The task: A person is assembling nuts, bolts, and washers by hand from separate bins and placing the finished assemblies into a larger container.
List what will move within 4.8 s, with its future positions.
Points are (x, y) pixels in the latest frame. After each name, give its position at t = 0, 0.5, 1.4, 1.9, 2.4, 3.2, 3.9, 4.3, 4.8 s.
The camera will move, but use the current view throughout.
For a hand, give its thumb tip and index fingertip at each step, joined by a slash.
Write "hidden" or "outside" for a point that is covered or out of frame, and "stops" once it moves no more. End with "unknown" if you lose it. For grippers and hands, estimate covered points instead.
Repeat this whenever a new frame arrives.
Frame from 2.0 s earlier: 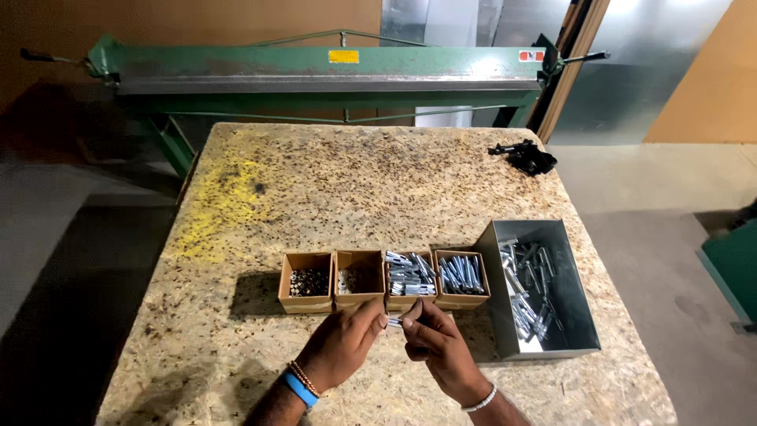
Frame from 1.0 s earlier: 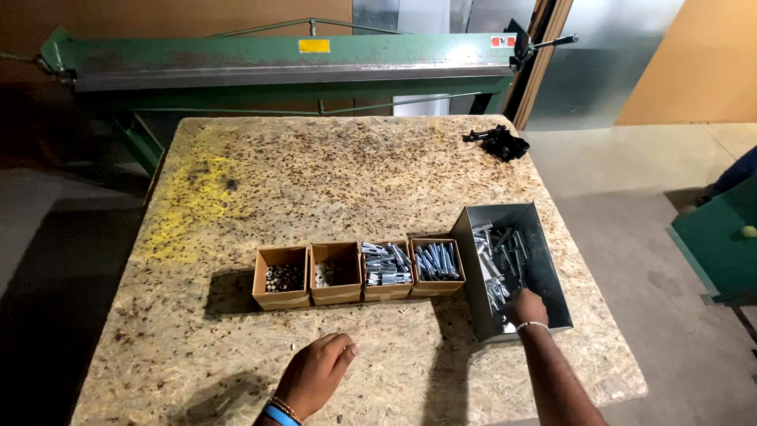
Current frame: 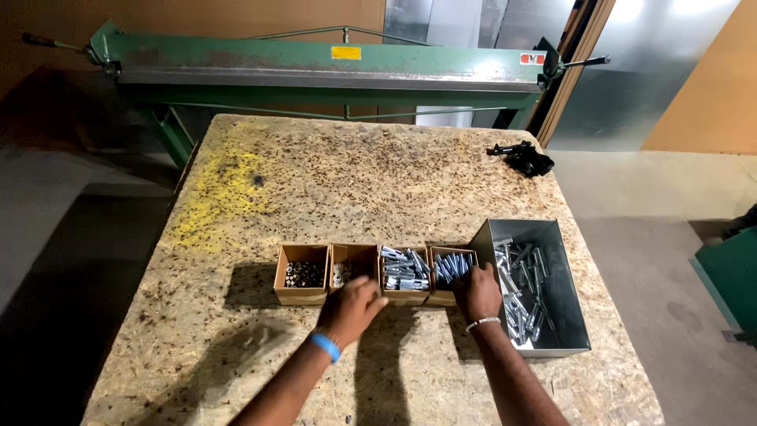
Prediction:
silver threaded bolt: hidden (469, 284) (425, 297) (389, 326) (409, 306) (423, 304) (403, 301) stops
silver metal sleeve: hidden hidden (388, 295) (382, 325) (406, 305) (417, 301) (401, 299) stops
left hand: (385, 301)/(378, 301) (404, 267)/(404, 262) (396, 303)/(393, 292) (386, 325)/(394, 297) (354, 285)/(362, 279) (368, 267)/(364, 276) (380, 305)/(393, 280) (322, 272)/(321, 278) (304, 283)/(310, 284)
right hand: (458, 283)/(467, 286) (477, 290)/(483, 287) (427, 298)/(427, 301) (398, 324)/(393, 324) (418, 303)/(418, 310) (422, 304)/(421, 309) (408, 300)/(415, 313) (410, 303)/(409, 311) (415, 299)/(411, 308)

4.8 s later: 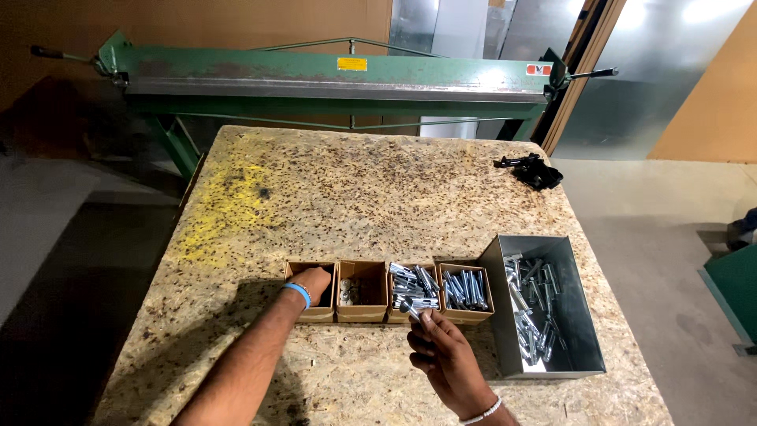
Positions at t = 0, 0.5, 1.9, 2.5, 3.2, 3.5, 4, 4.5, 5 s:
silver threaded bolt: (415, 315) (416, 316) (403, 340) (405, 344) (409, 335) (409, 332) (410, 334) (414, 345) (529, 314)
silver metal sleeve: (414, 314) (415, 315) (398, 337) (400, 341) (402, 331) (403, 329) (404, 330) (410, 344) (526, 313)
small flat washer: (407, 306) (408, 308) (388, 332) (390, 337) (393, 327) (392, 327) (394, 326) (402, 340) hidden
left hand: (308, 296)/(314, 296) (328, 289)/(329, 293) (388, 341)/(388, 327) (386, 344)/(392, 331) (378, 336)/(392, 328) (377, 331)/(392, 318) (388, 325)/(382, 331) (400, 339)/(387, 348) (407, 354)/(406, 352)
right hand: (423, 317)/(419, 326) (422, 317)/(422, 326) (406, 341)/(409, 349) (408, 341)/(413, 351) (410, 335)/(415, 344) (410, 334)/(416, 341) (413, 335)/(417, 341) (419, 342)/(426, 351) (537, 315)/(529, 310)

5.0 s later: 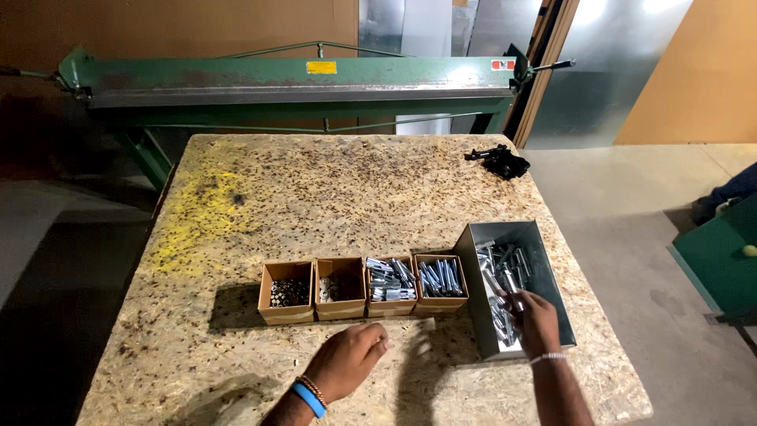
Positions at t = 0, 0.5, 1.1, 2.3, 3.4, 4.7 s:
silver threaded bolt: hidden hidden hidden (458, 300) (403, 319) (415, 310)
silver metal sleeve: hidden hidden hidden hidden (358, 324) (412, 308)
left hand: (389, 342)/(389, 341) (366, 336)/(356, 347) (364, 330)/(357, 342) (411, 262)/(407, 264) (376, 331)/(379, 314) (343, 296)/(338, 292)
right hand: (512, 295)/(505, 292) (510, 318)/(513, 310) (427, 290)/(444, 293) (464, 303)/(462, 309) (403, 322)/(400, 322) (425, 308)/(421, 311)

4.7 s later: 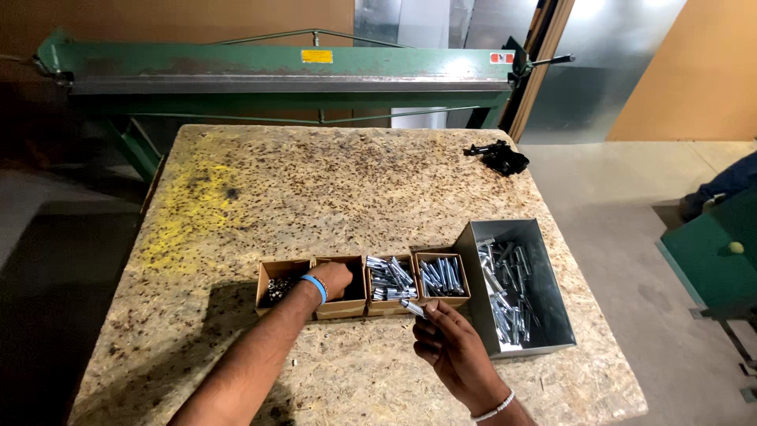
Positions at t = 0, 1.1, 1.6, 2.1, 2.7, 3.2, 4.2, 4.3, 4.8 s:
silver threaded bolt: (418, 311) (389, 311) (396, 308) (399, 310) (387, 316) (374, 330) (380, 333) stops
silver metal sleeve: (414, 309) (387, 309) (395, 307) (398, 309) (385, 314) (369, 329) stops
small flat washer: hidden (379, 302) (387, 302) (390, 303) (377, 310) (360, 327) stops
small hex nut: hidden hidden hidden hidden (339, 295) (353, 328) (358, 331) stops
left hand: (339, 292)/(334, 288) (319, 282)/(320, 274) (284, 294)/(290, 295) (276, 285)/(284, 289) (340, 303)/(343, 288) (355, 331)/(359, 319) (355, 339)/(359, 314) (351, 342)/(360, 324) (355, 329)/(355, 323)
right hand: (428, 309)/(423, 313) (394, 309)/(406, 322) (401, 308)/(409, 318) (404, 311)/(413, 320) (395, 317)/(401, 326) (378, 331)/(383, 338) stops

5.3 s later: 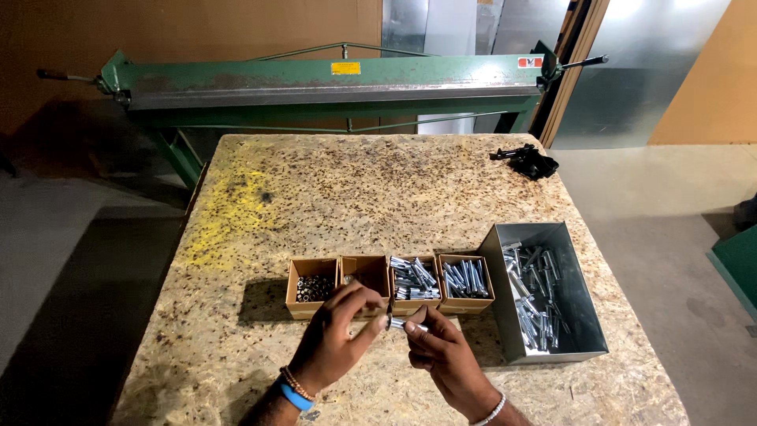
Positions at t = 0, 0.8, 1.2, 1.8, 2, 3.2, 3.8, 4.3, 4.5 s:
silver threaded bolt: (406, 325) (410, 328) (420, 327) (422, 322) (470, 292) hidden hidden hidden hidden
silver metal sleeve: (400, 323) (405, 328) (414, 326) (414, 321) (464, 292) hidden hidden hidden hidden
silver metal sleeve: hidden hidden hidden hidden hidden hidden hidden (393, 260) (362, 239)
left hand: (378, 323)/(383, 315) (389, 332)/(393, 322) (390, 324)/(381, 338) (396, 333)/(396, 315) (386, 316)/(386, 306) (379, 309)/(373, 316) (409, 282)/(416, 279) (394, 262)/(396, 256) (364, 243)/(362, 235)
right hand: (406, 326)/(412, 329) (413, 324)/(423, 334) (406, 333)/(415, 326) (424, 323)/(425, 324) (485, 297)/(476, 297) (474, 294)/(483, 291) (490, 295)/(498, 289) (476, 295)/(486, 293) (480, 293)/(490, 291)

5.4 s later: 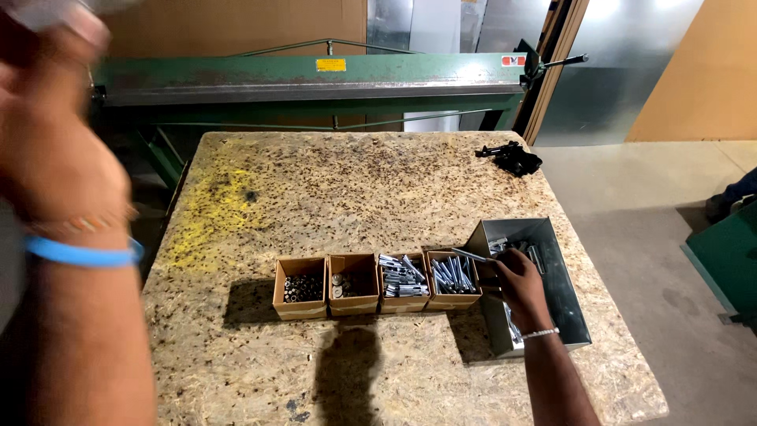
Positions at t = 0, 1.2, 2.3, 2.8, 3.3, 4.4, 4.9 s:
silver threaded bolt: (472, 256) (426, 306) (423, 312) (425, 311) (422, 307) (436, 294) (440, 290)
silver metal sleeve: hidden (376, 297) (397, 311) (396, 310) (398, 306) (423, 290) (426, 287)
left hand: (96, 26)/(50, 10) (367, 303)/(356, 282) (382, 318)/(375, 302) (382, 318)/(369, 302) (384, 316)/(374, 309) (342, 285)/(348, 288) (341, 282)/(348, 285)
right hand: (488, 261)/(488, 262) (421, 312)/(416, 303) (405, 324)/(409, 292) (402, 328)/(409, 295) (400, 323)/(409, 308) (422, 297)/(431, 295) (424, 296)/(435, 295)

